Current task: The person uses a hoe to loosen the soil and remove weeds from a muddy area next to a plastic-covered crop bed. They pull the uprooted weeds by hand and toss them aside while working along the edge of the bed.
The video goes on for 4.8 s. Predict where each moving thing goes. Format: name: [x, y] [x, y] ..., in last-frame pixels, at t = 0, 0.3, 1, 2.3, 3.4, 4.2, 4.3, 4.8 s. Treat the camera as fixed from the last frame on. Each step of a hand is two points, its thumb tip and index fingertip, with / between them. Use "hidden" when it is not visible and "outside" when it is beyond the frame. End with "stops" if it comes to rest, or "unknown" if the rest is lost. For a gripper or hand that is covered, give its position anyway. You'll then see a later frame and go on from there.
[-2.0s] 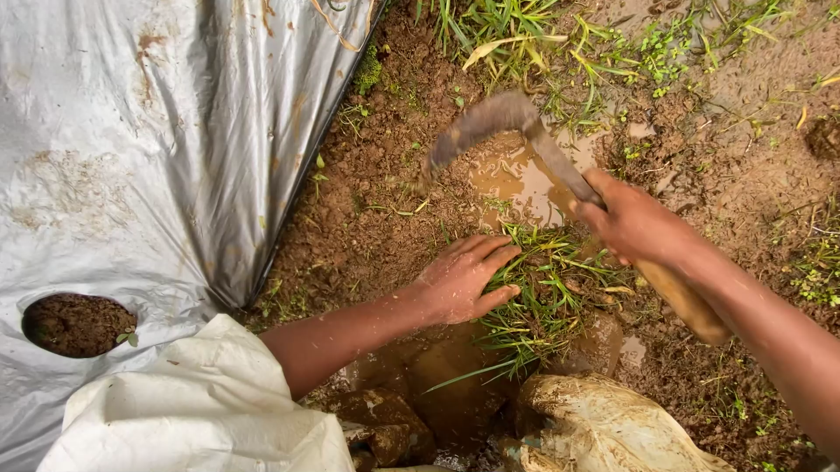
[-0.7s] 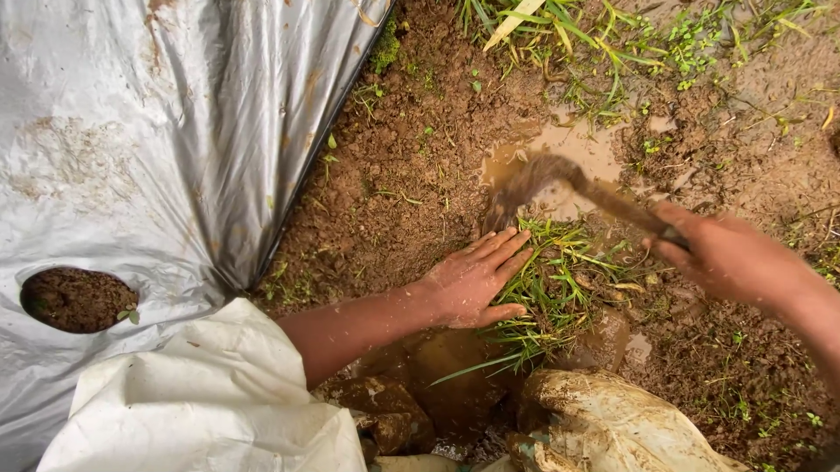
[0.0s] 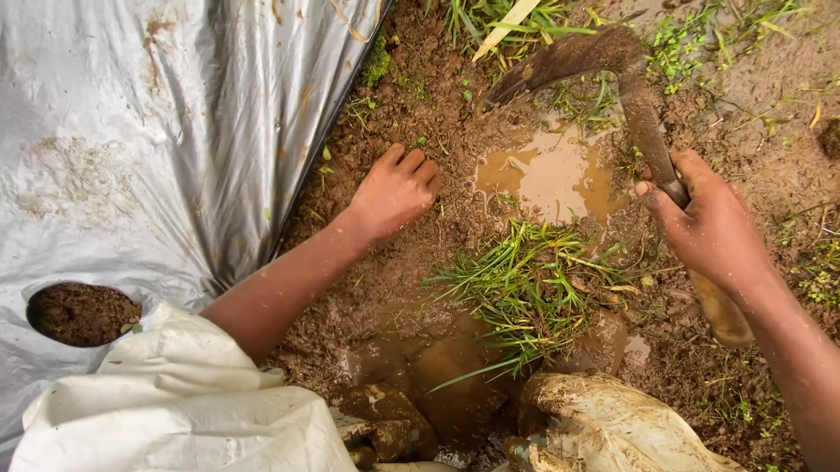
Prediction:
sickle with wooden handle: [652, 147] [709, 128] [780, 115] [715, 134] [749, 107] [746, 122] [762, 123] [795, 131]
small muddy grass tuft: [587, 105] [587, 105] [587, 105] [581, 32] [560, 57] [549, 155] [550, 188] hidden
left hand: [418, 193]/[435, 174] [417, 178]/[430, 169] [506, 250]/[501, 238] [550, 39]/[557, 33] [559, 59]/[562, 51] [540, 159]/[553, 153] [527, 203]/[549, 193] [599, 179]/[609, 165]
right hand: [642, 188]/[651, 177] [681, 174]/[687, 172] [737, 156]/[745, 154] [697, 183]/[696, 169] [721, 164]/[721, 144] [714, 172]/[716, 163] [721, 172]/[728, 165] [750, 174]/[756, 170]

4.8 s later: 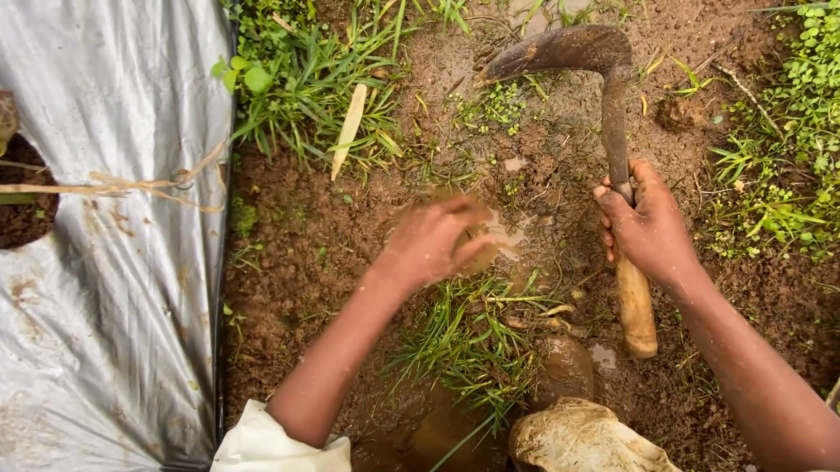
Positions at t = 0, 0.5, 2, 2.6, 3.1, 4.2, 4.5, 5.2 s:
sickle with wooden handle: [616, 147] [628, 140] [599, 160] [635, 127] [597, 148] [614, 166] [591, 188] [590, 207]
left hand: [481, 239]/[487, 222] [435, 229]/[446, 204] [453, 123]/[448, 117] [433, 124]/[437, 123] [438, 131]/[438, 132] [432, 183]/[439, 173] [435, 190]/[440, 185] [454, 211]/[455, 205]
right hand: [600, 192]/[604, 186] [611, 184]/[615, 177] [597, 212]/[591, 196] [608, 178]/[607, 160] [598, 203]/[593, 184] [607, 217]/[608, 212] [605, 240]/[605, 234] [604, 255]/[601, 251]

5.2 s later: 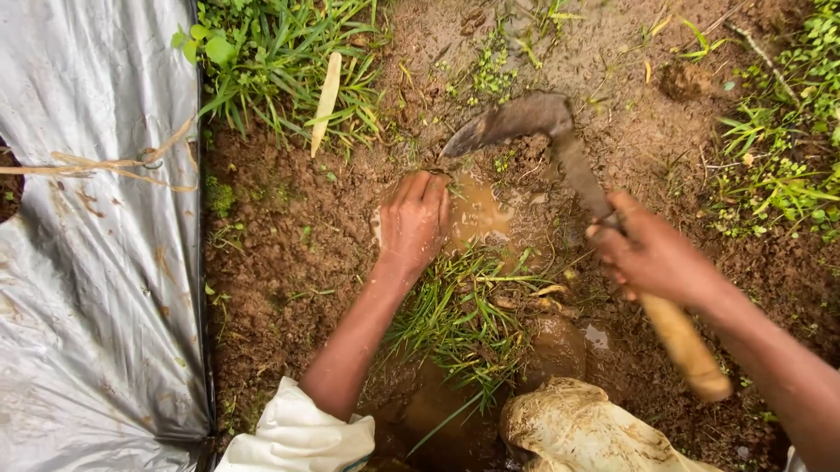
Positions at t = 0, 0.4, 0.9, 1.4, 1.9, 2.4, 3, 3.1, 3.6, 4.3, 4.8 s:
sickle with wooden handle: [585, 184] [585, 185] [609, 197] [659, 147] [660, 123] [627, 144] [589, 146] [584, 149] [598, 139] [572, 146] [528, 153]
left hand: [444, 188]/[446, 183] [450, 201]/[454, 193] [471, 253]/[468, 250] [477, 184]/[471, 156] [444, 133]/[450, 130] [426, 166]/[432, 160] [462, 271]/[461, 269] [455, 244]/[455, 238] [411, 157]/[415, 130] [407, 187]/[414, 176] [449, 261]/[445, 256]
right hand: [598, 235]/[596, 231] [600, 241]/[600, 232] [631, 257]/[626, 236] [645, 199]/[653, 185] [639, 176]/[647, 167] [612, 191]/[619, 184] [579, 197]/[583, 180] [576, 198]/[580, 181] [590, 193]/[594, 180] [565, 195]/[573, 192] [523, 195]/[533, 190]

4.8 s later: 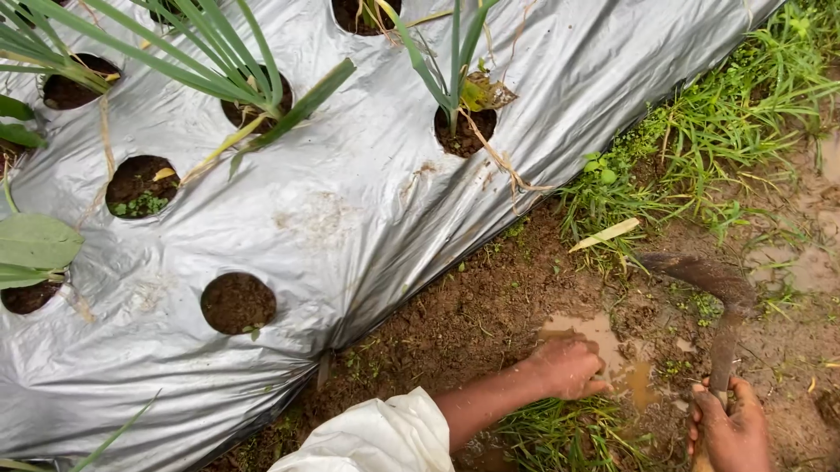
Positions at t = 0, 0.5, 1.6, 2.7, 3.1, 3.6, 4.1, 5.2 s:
sickle with wooden handle: [722, 361] [710, 355] [813, 406] [820, 399] [833, 407] [813, 402] [767, 395] [736, 407]
clump of small-leaved weeds: [697, 305] [697, 305] [697, 305] [697, 305] [697, 305] [697, 305] [697, 305] [647, 320]
left hand: [601, 383]/[589, 377] [565, 371]/[584, 367] [627, 419]/[626, 396] [692, 297]/[709, 283] [678, 291]/[694, 288] [677, 288]/[692, 284] [665, 285]/[682, 282] [646, 311]/[648, 309]
right hand: [696, 384]/[704, 386] [689, 384]/[692, 381] [780, 421]/[784, 426] [787, 415]/[794, 409] [796, 422]/[800, 414] [773, 417]/[775, 410] [756, 423]/[751, 413] [740, 456]/[727, 439]

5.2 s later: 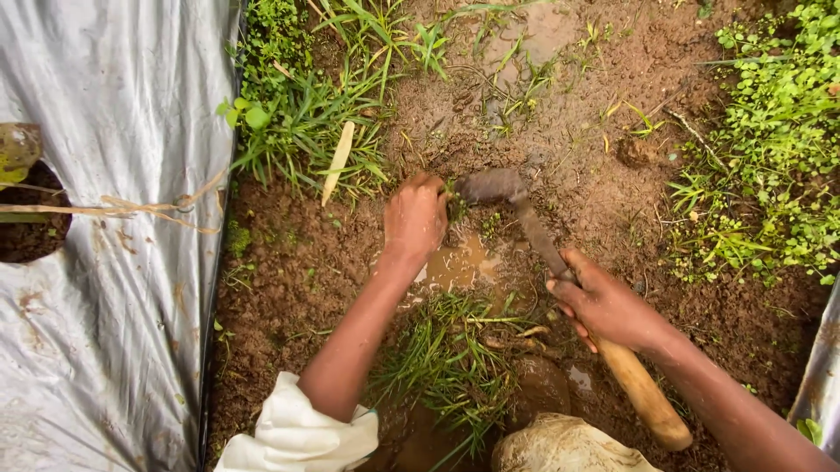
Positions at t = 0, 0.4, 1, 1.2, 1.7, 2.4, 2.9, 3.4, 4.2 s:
sickle with wooden handle: [542, 245] [559, 298] [598, 244] [648, 258] [609, 264] [585, 276] [566, 180] [553, 160] [515, 177]
clump of small-leaved weeds: [453, 201] [455, 284] hidden hidden hidden hidden hidden hidden hidden
left hand: [438, 200]/[441, 195] [465, 298]/[456, 282] [449, 303]/[446, 297] [455, 290]/[442, 282] [480, 304]/[473, 266] [485, 326]/[473, 295] [437, 236]/[437, 219] [399, 149]/[408, 134] [385, 144]/[392, 141]
right hand: [563, 292]/[552, 278] [586, 342]/[583, 294] [599, 282]/[600, 276] [624, 288]/[628, 284] [600, 304]/[603, 301] [596, 316]/[595, 311] [559, 214]/[560, 205] [551, 200]/[550, 180] [528, 216]/[525, 192]

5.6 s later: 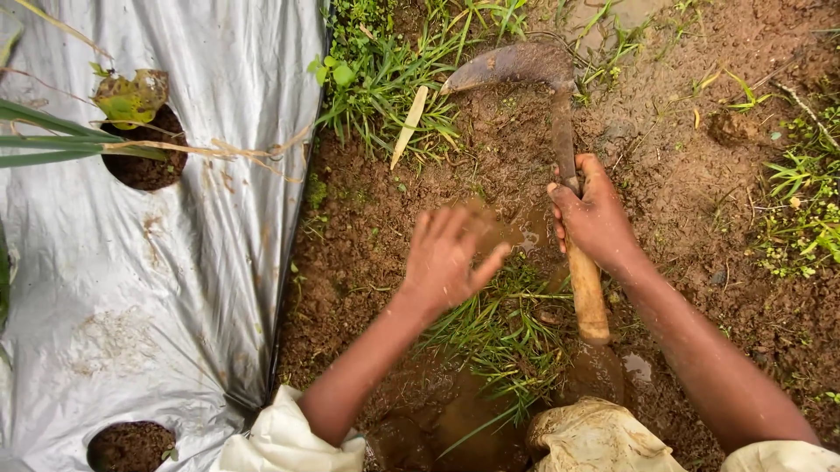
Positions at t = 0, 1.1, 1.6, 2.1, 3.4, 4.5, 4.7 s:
sickle with wooden handle: [564, 151] [581, 136] [581, 133] [533, 128] [547, 128] [536, 122] [558, 111]
left hand: [506, 243]/[486, 220] [495, 170]/[487, 163] [434, 115]/[408, 70] [404, 121]/[399, 117] [410, 134]/[405, 133] [384, 134]/[384, 124] [378, 135]/[387, 124]
right hand: [558, 192]/[556, 172] [572, 183]/[570, 161] [568, 170]/[574, 163] [543, 171]/[537, 147] [539, 178]/[539, 161] [535, 167]/[535, 149] [526, 158]/[531, 140]

